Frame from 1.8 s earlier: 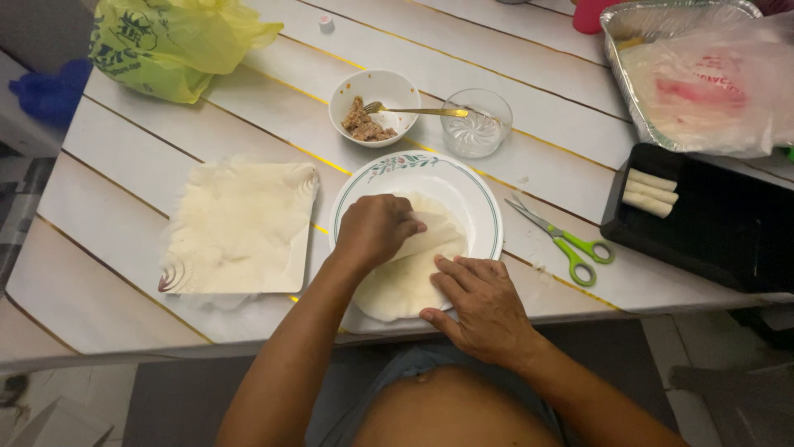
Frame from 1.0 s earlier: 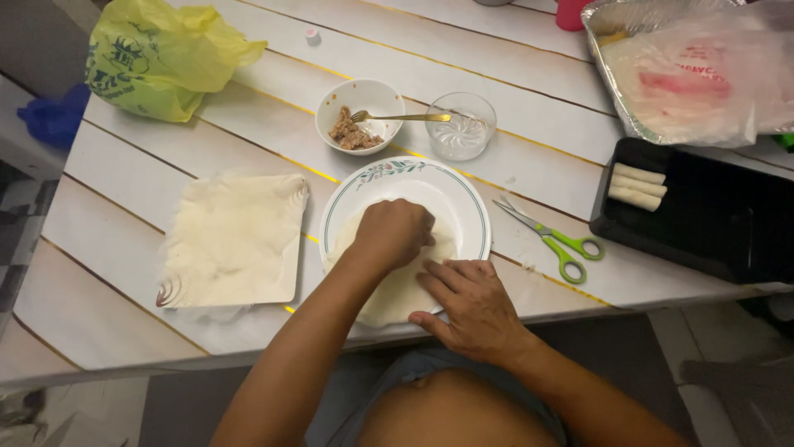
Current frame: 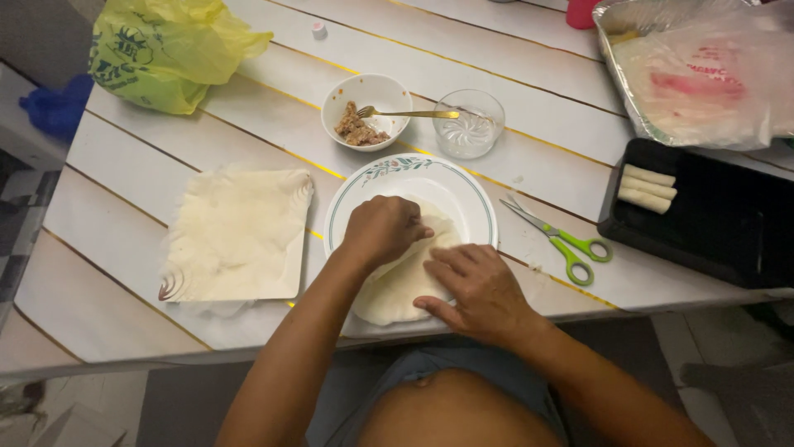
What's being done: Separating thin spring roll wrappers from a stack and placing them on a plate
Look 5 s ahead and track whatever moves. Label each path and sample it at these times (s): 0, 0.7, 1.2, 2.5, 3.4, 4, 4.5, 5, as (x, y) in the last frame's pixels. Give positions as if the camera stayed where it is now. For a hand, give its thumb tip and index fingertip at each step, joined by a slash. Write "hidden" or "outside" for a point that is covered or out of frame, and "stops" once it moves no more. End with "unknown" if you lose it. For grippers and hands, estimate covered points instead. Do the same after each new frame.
thin translucent spring roll wrapper: (413, 246) (404, 245) (399, 241) (412, 247) (406, 235) (408, 227) (411, 229) (417, 228)
left hand: (420, 230)/(415, 226) (413, 225)/(407, 224) (405, 218)/(397, 219) (447, 282)/(432, 288) (466, 338)/(434, 302) (466, 341)/(434, 304) (460, 349)/(423, 318) (442, 349)/(408, 312)
right hand: (415, 303)/(425, 267) (420, 294)/(427, 259) (419, 291)/(426, 259) (446, 260)/(439, 232) (418, 231)/(420, 230) (423, 216)/(426, 215) (403, 235)/(412, 212) (406, 213)/(421, 185)

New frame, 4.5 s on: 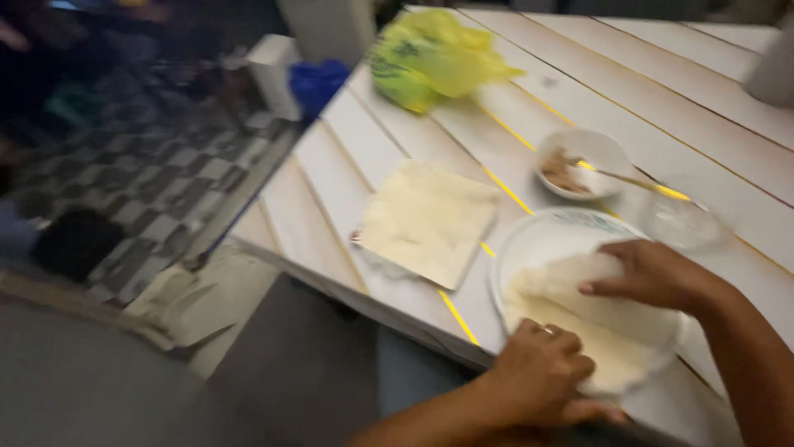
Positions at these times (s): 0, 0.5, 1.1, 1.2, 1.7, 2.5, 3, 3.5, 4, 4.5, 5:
thin translucent spring roll wrapper: (588, 288) (586, 290) (585, 285) (587, 285) (585, 289) (586, 286) (615, 294) (602, 289) (609, 296) (605, 309) (597, 297)
left hand: (619, 422)/(576, 373) (599, 411)/(561, 360) (608, 401)/(578, 347) (609, 401)/(580, 346) (621, 405)/(576, 353) (617, 416)/(600, 342) (603, 301)/(637, 249) (599, 259)/(611, 238) (619, 292)/(645, 267) (629, 297)/(631, 289) (609, 276)/(603, 272)
right hand: (581, 289)/(594, 273) (586, 271)/(608, 253) (601, 268)/(617, 274) (604, 267)/(624, 283) (603, 290)/(608, 287) (588, 269)/(608, 277) (622, 288)/(631, 269) (652, 317)/(673, 293) (635, 290)/(642, 272) (595, 349)/(598, 342) (594, 351)/(591, 340)

